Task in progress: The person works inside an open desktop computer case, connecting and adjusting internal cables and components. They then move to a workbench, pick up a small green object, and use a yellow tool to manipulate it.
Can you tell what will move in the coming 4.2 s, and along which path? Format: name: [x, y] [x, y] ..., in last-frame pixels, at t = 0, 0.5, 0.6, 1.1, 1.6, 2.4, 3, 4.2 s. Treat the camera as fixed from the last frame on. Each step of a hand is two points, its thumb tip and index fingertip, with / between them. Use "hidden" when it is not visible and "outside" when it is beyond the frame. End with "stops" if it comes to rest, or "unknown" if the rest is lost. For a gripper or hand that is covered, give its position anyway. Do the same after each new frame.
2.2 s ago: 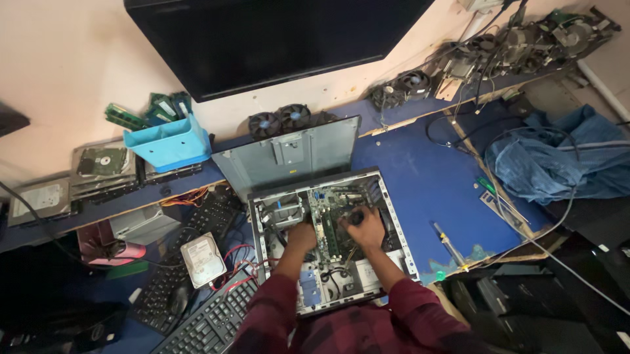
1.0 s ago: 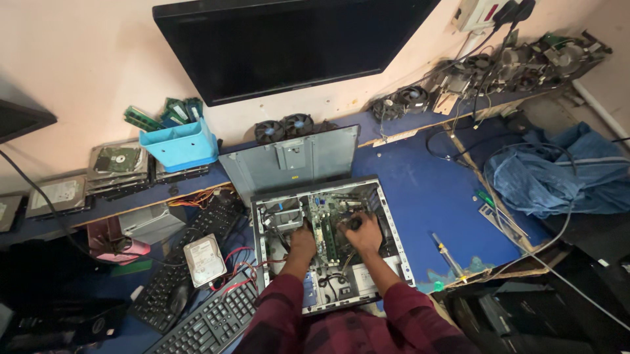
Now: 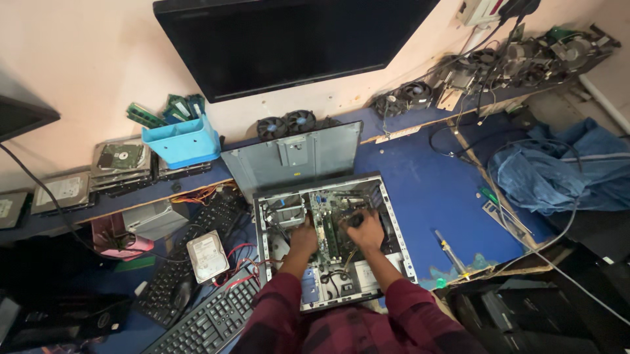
left hand: [313, 236]/[308, 215] [312, 236]/[311, 226] [312, 234]/[312, 225] [312, 238]/[311, 231] [315, 234]/[311, 210] [312, 236]/[308, 216] [314, 236]/[309, 214] [308, 259]/[304, 254]

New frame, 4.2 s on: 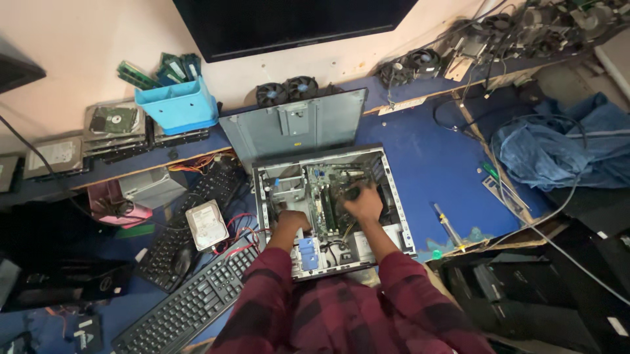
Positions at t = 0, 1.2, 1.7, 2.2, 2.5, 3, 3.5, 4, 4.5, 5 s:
left hand: [308, 229]/[303, 224] [312, 238]/[307, 240] [319, 248]/[313, 241] [308, 234]/[303, 231] [303, 228]/[293, 222] [304, 228]/[299, 227] [310, 235]/[305, 229] [307, 231]/[304, 225] [296, 218]/[291, 208] [322, 253]/[322, 245]

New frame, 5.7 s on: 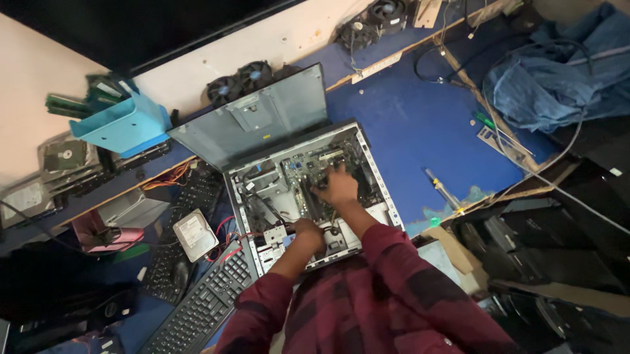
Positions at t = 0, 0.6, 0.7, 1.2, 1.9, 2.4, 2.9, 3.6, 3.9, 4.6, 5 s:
black internal cables: [273, 211] [267, 208] [268, 208] [268, 208] [267, 207] [265, 207] [261, 208] [256, 204] [262, 183] stops
left hand: [319, 256]/[317, 236] [305, 233]/[301, 232] [305, 231]/[304, 231] [301, 226]/[300, 226] [298, 222]/[294, 225] [298, 219]/[294, 220] [299, 216]/[293, 219] [291, 201]/[290, 199] [309, 196]/[301, 172] [333, 198]/[322, 167] [324, 203]/[323, 171]
right hand: [312, 191]/[328, 172] [311, 195]/[328, 172] [312, 196]/[327, 173] [311, 195]/[330, 173] [311, 193]/[330, 171] [310, 196]/[330, 171] [309, 195]/[327, 175] [336, 180]/[338, 169] [405, 189]/[403, 186] [356, 206]/[348, 188] [355, 206]/[355, 204]

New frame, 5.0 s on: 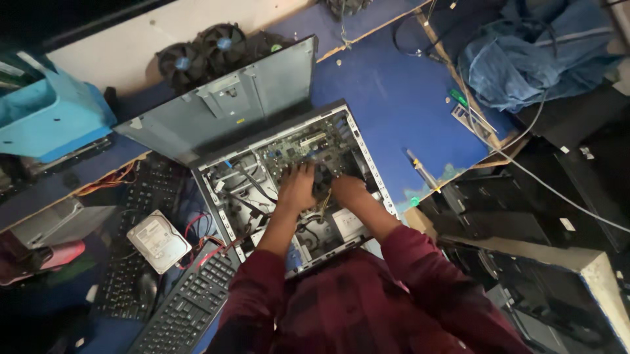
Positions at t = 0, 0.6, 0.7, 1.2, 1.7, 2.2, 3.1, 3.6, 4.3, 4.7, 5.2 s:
black internal cables: [258, 189] [258, 189] [258, 189] [258, 189] [258, 189] [241, 213] [238, 206] [238, 203] [242, 204] [242, 201] [246, 197]
left hand: [314, 197]/[310, 162] [323, 197]/[312, 162] [323, 198]/[312, 162] [331, 194]/[313, 161] [311, 201]/[304, 170] [275, 211]/[269, 213] [274, 206]/[269, 206] [275, 206]/[270, 205] [275, 206]/[271, 204] [275, 205]/[270, 203] [279, 203]/[274, 201]
right hand: [341, 195]/[341, 192] [351, 202]/[346, 193] [353, 202]/[354, 196] [354, 204]/[353, 195] [351, 213]/[354, 202] [305, 193]/[317, 152] [303, 190]/[320, 159] [301, 189]/[319, 163] [305, 190]/[322, 160] [306, 189]/[320, 161] [406, 161]/[399, 159]

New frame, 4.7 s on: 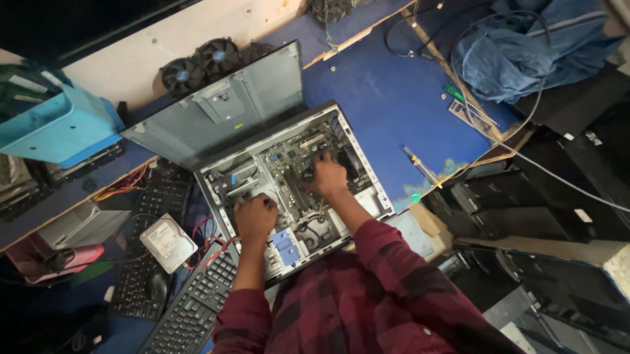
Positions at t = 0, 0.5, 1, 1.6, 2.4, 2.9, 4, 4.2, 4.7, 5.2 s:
black internal cables: [240, 200] [244, 196] [265, 192] stops
left hand: [272, 203]/[268, 202] [276, 201]/[272, 200] [348, 197]/[343, 193] [357, 184]/[352, 186] [270, 208]/[268, 198] [255, 222]/[253, 216] [313, 206]/[311, 200] [327, 201]/[326, 189] [336, 192]/[336, 193] [337, 187]/[339, 187]
right hand: [302, 188]/[315, 161] [397, 155]/[391, 154] [379, 189]/[377, 177] [380, 191]/[376, 177] [367, 167]/[370, 166] [299, 191]/[305, 160] [342, 149]/[359, 128] [342, 150]/[359, 129] stops

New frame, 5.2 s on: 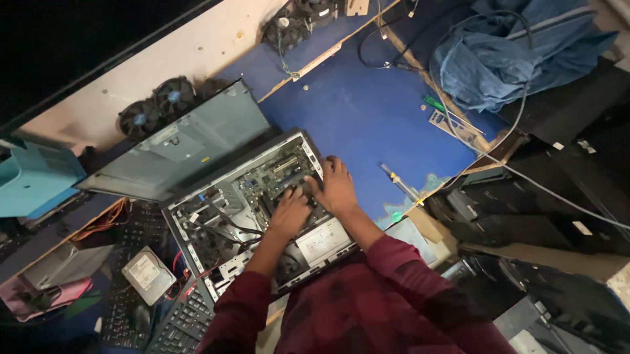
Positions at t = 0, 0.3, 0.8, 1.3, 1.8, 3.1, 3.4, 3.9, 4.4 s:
left hand: [305, 214]/[309, 213] [307, 208]/[311, 205] [319, 212]/[321, 203] [329, 211]/[328, 206] [297, 217]/[295, 195] [228, 243]/[221, 243] [228, 243]/[222, 244] [225, 246]/[220, 250] [223, 249]/[220, 252]
right hand: [307, 178]/[322, 159] [307, 178]/[322, 159] [306, 179]/[321, 160] [305, 179]/[318, 159] [314, 175]/[318, 159] [316, 213]/[316, 212] [318, 212]/[318, 211] [322, 195]/[319, 180] [320, 192]/[318, 172]

